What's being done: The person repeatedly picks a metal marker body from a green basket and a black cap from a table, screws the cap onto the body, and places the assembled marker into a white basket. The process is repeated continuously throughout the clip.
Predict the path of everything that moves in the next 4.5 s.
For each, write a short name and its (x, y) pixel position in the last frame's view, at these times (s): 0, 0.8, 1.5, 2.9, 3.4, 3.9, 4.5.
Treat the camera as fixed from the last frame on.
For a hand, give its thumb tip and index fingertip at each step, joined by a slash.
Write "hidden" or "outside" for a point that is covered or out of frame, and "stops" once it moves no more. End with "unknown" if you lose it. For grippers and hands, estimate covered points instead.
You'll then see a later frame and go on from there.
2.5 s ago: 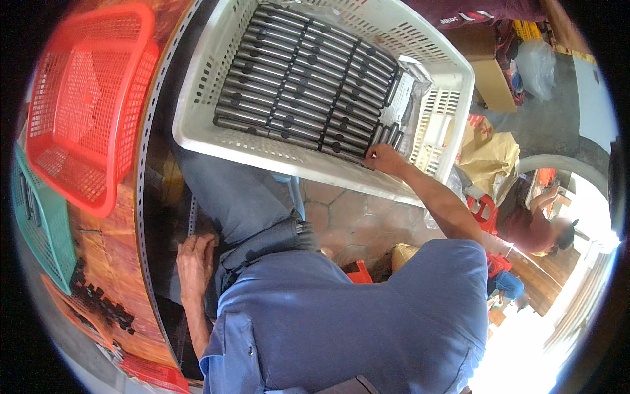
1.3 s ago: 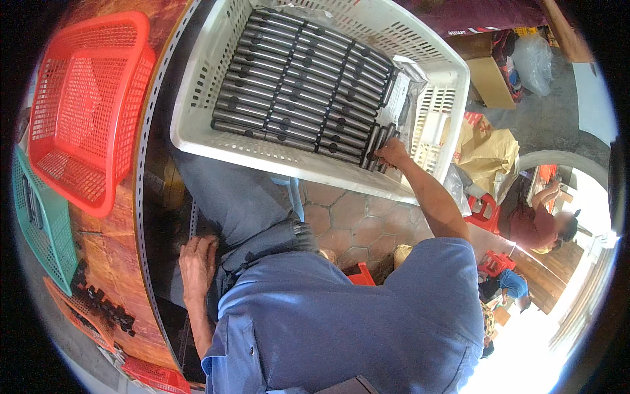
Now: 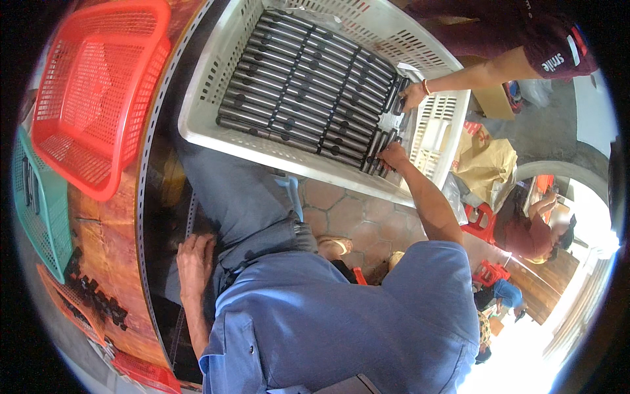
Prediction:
metal marker with black cap: hidden hidden hidden (100, 344) (126, 314) (130, 313) (132, 302)
left hand: (210, 244)/(208, 240) (207, 248)/(204, 244) (166, 269)/(157, 269) (140, 309)/(138, 293) (163, 301)/(151, 269) (173, 294)/(156, 270) (158, 296)/(141, 278)
right hand: (378, 152)/(382, 161) (395, 129)/(400, 130) (64, 213)/(59, 196) (57, 297)/(49, 288) (107, 283)/(90, 263) (119, 295)/(99, 268) (120, 251)/(111, 228)

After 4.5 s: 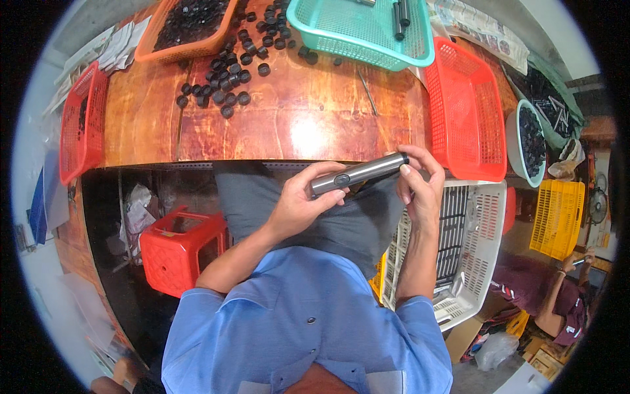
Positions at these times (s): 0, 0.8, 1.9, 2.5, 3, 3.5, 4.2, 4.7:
metal marker with black cap: (358, 173) (336, 193) (369, 191) (366, 196) (356, 211) (357, 201) (332, 195) (370, 208)
left hand: (341, 195)/(344, 169) (348, 209)/(351, 182) (372, 220)/(353, 217) (368, 225)/(349, 219) (356, 232)/(351, 225) (354, 211)/(349, 205) (333, 172)/(336, 174) (403, 184)/(392, 206)
right hand: (403, 166)/(400, 147) (396, 169)/(391, 182) (429, 138)/(405, 163) (416, 141)/(390, 168) (407, 171)/(382, 197) (415, 163)/(391, 190) (351, 209)/(357, 206) (369, 225)/(381, 213)

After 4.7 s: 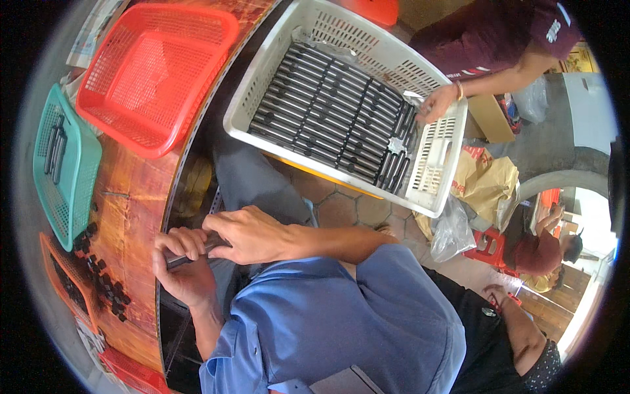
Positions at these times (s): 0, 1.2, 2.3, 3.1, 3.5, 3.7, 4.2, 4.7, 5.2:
metal marker with black cap: (195, 251) (208, 229) (359, 116) (412, 139) (414, 139) (416, 136) stops
left hand: (149, 251)/(178, 255) (201, 234)/(191, 220) (221, 239)/(218, 230) (224, 232)/(223, 228) stops
right hand: (214, 256)/(211, 232) (235, 238)/(233, 216) (356, 133)/(364, 134) (406, 142)/(410, 144) (409, 141)/(413, 142) (412, 140)/(416, 139) (414, 139)/(420, 131) (413, 141)/(418, 133) (406, 134)/(411, 136)

